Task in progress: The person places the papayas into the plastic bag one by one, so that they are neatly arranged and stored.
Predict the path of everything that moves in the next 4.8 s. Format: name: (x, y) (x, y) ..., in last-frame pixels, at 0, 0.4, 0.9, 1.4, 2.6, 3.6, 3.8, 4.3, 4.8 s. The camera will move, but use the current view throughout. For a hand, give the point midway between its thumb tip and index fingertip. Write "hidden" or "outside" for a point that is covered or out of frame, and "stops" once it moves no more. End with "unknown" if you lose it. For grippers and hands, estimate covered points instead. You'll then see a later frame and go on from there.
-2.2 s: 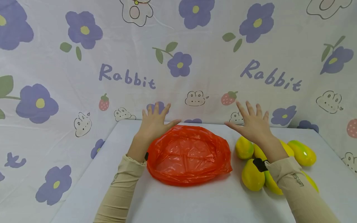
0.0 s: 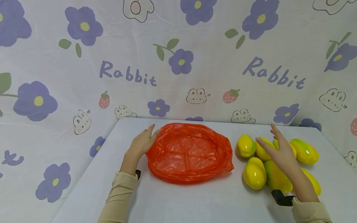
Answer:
yellow-green papaya: (311, 182) (311, 182) (311, 182) (311, 182) (298, 180) (301, 179) (303, 178) (301, 173) (292, 162)
left hand: (162, 126) (161, 129) (161, 131) (160, 133) stops
right hand: (261, 129) (272, 135) (288, 142) (303, 151) (297, 161) (299, 160) (302, 159) (300, 154) (291, 146)

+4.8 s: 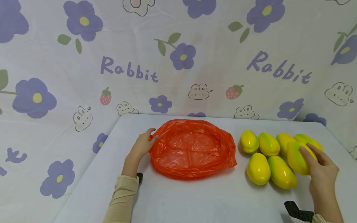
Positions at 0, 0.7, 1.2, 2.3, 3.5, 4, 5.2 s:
yellow-green papaya: (300, 157) (277, 146) (257, 141) (221, 136) (195, 140) (185, 143) (171, 147)
right hand: (295, 141) (274, 132) (256, 126) (222, 124) (196, 128) (187, 131) (174, 133)

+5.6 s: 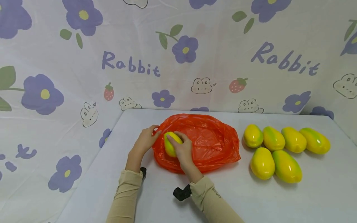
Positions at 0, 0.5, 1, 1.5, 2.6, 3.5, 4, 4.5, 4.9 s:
yellow-green papaya: (172, 144) (167, 149) stops
right hand: (175, 131) (174, 133) (175, 133) (178, 130) (196, 126) (218, 125) (236, 125) (249, 126) (260, 129)

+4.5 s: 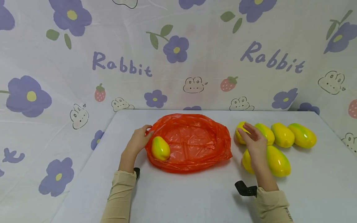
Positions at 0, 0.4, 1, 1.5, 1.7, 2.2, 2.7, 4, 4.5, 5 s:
yellow-green papaya: (278, 161) (278, 161) (278, 161) (278, 161) (278, 161) (278, 161) (278, 161) (281, 153) (272, 145) (256, 138)
right hand: (240, 123) (250, 125) (271, 130) (283, 133) (283, 136) (276, 142) (275, 142) (280, 135) (274, 129) (258, 122)

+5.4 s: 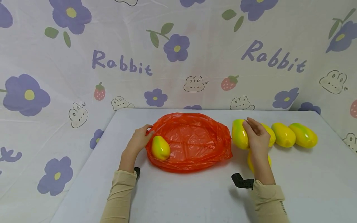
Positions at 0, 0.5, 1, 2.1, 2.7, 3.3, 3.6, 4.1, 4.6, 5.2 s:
yellow-green papaya: (241, 134) (223, 134) (205, 137) (180, 144) (177, 147) stops
right hand: (243, 119) (225, 119) (207, 122) (183, 129) (180, 133) (180, 133) (181, 132) (183, 130) (189, 128) (196, 124)

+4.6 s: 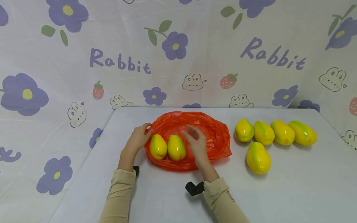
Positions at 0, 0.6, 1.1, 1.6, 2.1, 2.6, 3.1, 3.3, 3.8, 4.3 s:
right hand: (188, 126) (195, 123) (206, 122) (222, 123) (235, 124) (247, 125) (259, 129) (259, 132) (257, 134) (255, 138)

